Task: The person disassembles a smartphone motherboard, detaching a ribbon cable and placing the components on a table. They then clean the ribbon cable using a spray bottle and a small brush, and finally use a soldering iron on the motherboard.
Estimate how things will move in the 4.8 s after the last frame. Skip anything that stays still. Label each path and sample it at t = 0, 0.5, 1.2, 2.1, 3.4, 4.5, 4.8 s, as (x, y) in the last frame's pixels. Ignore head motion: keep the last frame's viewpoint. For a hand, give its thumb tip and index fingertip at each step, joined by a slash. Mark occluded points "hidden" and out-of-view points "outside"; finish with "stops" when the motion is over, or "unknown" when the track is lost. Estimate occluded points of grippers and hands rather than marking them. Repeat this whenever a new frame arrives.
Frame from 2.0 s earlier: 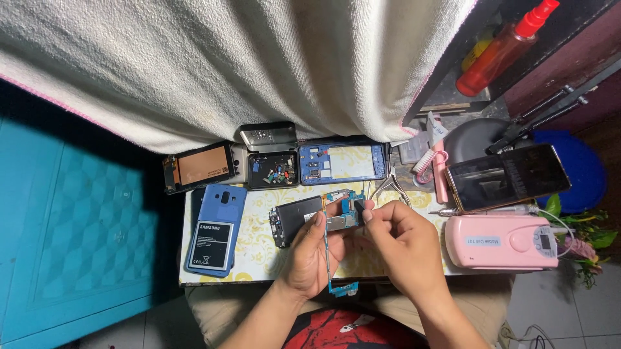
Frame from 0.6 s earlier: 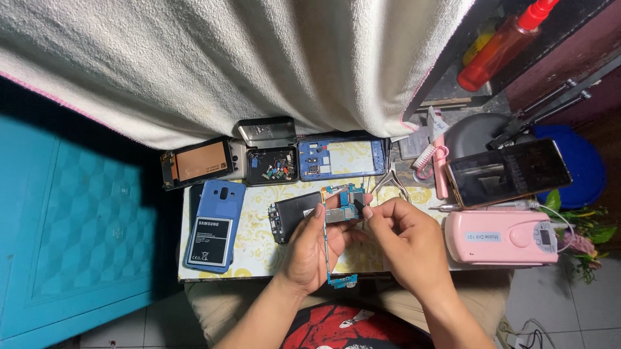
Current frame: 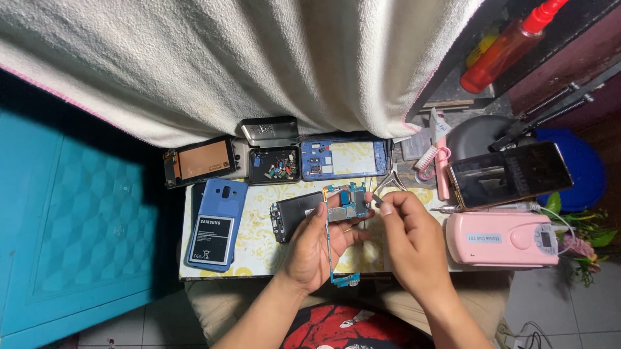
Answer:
teal phone motherboard: (343, 210) (347, 206) (290, 223) (310, 210) (271, 254) (264, 244) (274, 249)
black phone midframe with white label: (296, 215) (296, 215) (296, 215) (296, 215) (296, 227) (248, 169) (250, 163)
small black phone camera module: (376, 201) (357, 187) (332, 169) (323, 154) stops
left hand: (325, 204)/(356, 195) (338, 220)/(348, 203) (263, 219)/(286, 215) (279, 204)/(305, 202) (247, 239)/(271, 233) (236, 232)/(257, 227) (250, 237)/(271, 235)
right hand: (383, 208)/(379, 212) (360, 208)/(362, 204) (339, 177)/(342, 175) (378, 245)/(370, 250) (336, 225)/(343, 226) (288, 188)/(290, 187) (294, 177)/(296, 175)

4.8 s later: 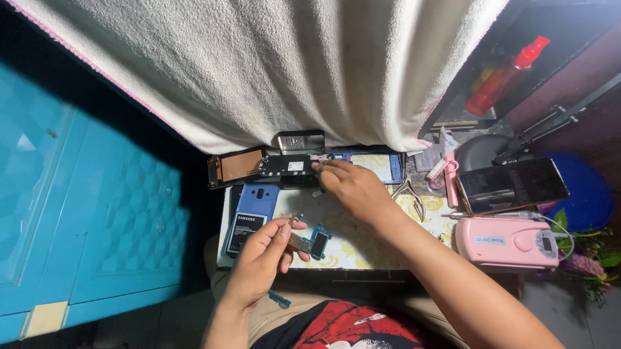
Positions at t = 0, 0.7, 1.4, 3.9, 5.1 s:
teal phone motherboard: (305, 242) (305, 233) (260, 205) (359, 214) (359, 214)
black phone midframe with white label: (293, 166) (247, 208) (271, 203) (250, 216) (250, 216)
red spray bottle: (502, 80) (502, 80) (502, 80) (506, 70) (498, 182)
left hand: (288, 228)/(304, 229) (281, 226)/(301, 225) (240, 197)/(260, 201) unknown
right hand: (325, 182)/(326, 180) (279, 241)/(273, 217) (302, 223)/(310, 228) (521, 54)/(539, 61) (537, 170)/(543, 164)

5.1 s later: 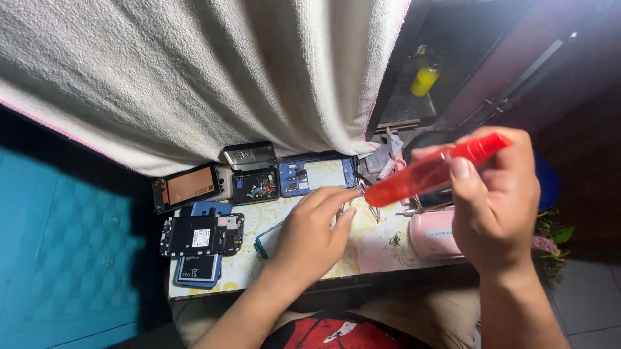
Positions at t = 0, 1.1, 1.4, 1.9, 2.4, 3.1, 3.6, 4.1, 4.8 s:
red spray bottle: (432, 173) (250, 244) (275, 224) (311, 196) (320, 211) (314, 207) (321, 207) (310, 203) (330, 212)
small pink brush with white bristles: (390, 168) hidden hidden (345, 195) (347, 198) (343, 202) (358, 198) (326, 208) (361, 191)
left hand: (352, 212)/(358, 192) (257, 256)/(262, 242) (289, 239)/(272, 202) (334, 198)/(332, 180) (338, 198)/(339, 177) (337, 206)/(338, 182) (336, 221)/(329, 178) (318, 219)/(322, 188) (333, 231)/(344, 188)
right hand: (458, 157)/(466, 150) (374, 162)/(400, 157) (395, 171)/(392, 167) (346, 207)/(351, 195) (344, 215)/(351, 200) (364, 218)/(357, 199) (370, 172)/(358, 199) (329, 177)/(329, 203) (369, 165)/(367, 197)

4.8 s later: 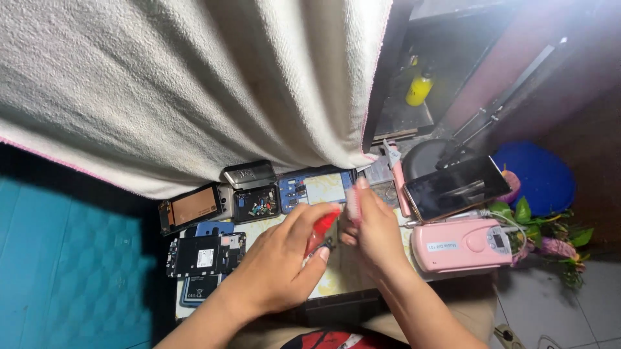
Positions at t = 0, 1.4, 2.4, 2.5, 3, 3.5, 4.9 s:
teal phone motherboard: (246, 254) (246, 254) (286, 244) (284, 243) (287, 232) (270, 241) (273, 248)
red spray bottle: (320, 229) (404, 86) stops
small pink brush with white bristles: (352, 205) (434, 264) (352, 249) (353, 250) (335, 233) hidden hidden
left hand: (324, 248)/(332, 205) (428, 141)/(402, 101) (312, 260)/(299, 218) (309, 253)/(311, 235) (308, 237)/(307, 214) (269, 221)/(310, 206) (273, 226)/(310, 211)
right hand: (359, 179)/(358, 211) (457, 234)/(433, 255) (352, 242)/(353, 245) (353, 242)/(355, 245) (337, 230)/(340, 220) (315, 227)/(331, 228) (304, 217)/(322, 226)

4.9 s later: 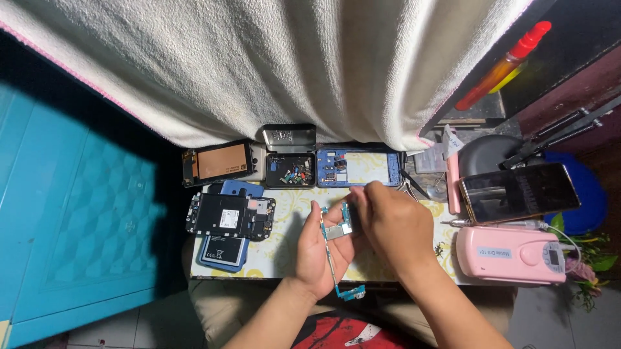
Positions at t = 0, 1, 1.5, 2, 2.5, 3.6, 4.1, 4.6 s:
teal phone motherboard: (337, 230) (335, 225) (335, 221) (329, 224) (327, 218) (331, 225) (328, 225) (351, 207)
small pink brush with white bristles: hidden hidden (360, 217) (351, 210) (345, 205) (341, 216) hidden hidden
left hand: (313, 200)/(356, 192) (313, 198)/(356, 189) (308, 201)/(343, 175) (302, 215)/(328, 173) (300, 215)/(327, 171) (309, 209)/(344, 174) (307, 200)/(352, 179) (323, 206)/(362, 185)
right hand: (350, 197)/(368, 211) (352, 199)/(371, 213) (368, 198)/(364, 201) (355, 215)/(355, 190) (348, 221)/(354, 199) (345, 226)/(346, 198) (353, 222)/(345, 203) (335, 223)/(344, 219)

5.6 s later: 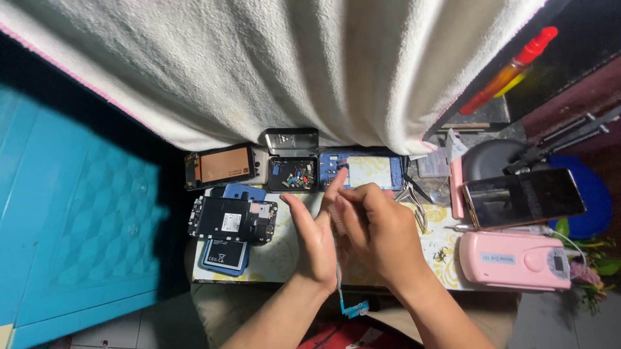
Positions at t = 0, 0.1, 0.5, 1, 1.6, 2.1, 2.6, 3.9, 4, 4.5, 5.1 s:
teal phone motherboard: (347, 306) (345, 308) (326, 223) (314, 215) (392, 183) (379, 199) (382, 189) (353, 192) (354, 193) (365, 186) (354, 183)
small pink brush with white bristles: hidden hidden hidden hidden (351, 270) (366, 276) hidden hidden hidden hidden hidden
left hand: (282, 196)/(351, 169) (280, 194)/(348, 165) (253, 192)/(318, 157) (249, 173)/(316, 155) (286, 194)/(337, 152) (289, 201)/(352, 168) (290, 199)/(361, 178) (304, 201)/(339, 179) (307, 199)/(337, 180) (353, 206)/(342, 171) (328, 201)/(335, 173)
right hand: (341, 211)/(344, 204) (337, 213)/(341, 209) (325, 252)/(332, 244) (330, 270)/(336, 264) (360, 249)/(358, 250) (366, 261)/(369, 252) (352, 208)/(356, 204) (338, 255)/(345, 252) (337, 259)/(342, 255) (353, 247)/(358, 246) (353, 240)/(358, 240)

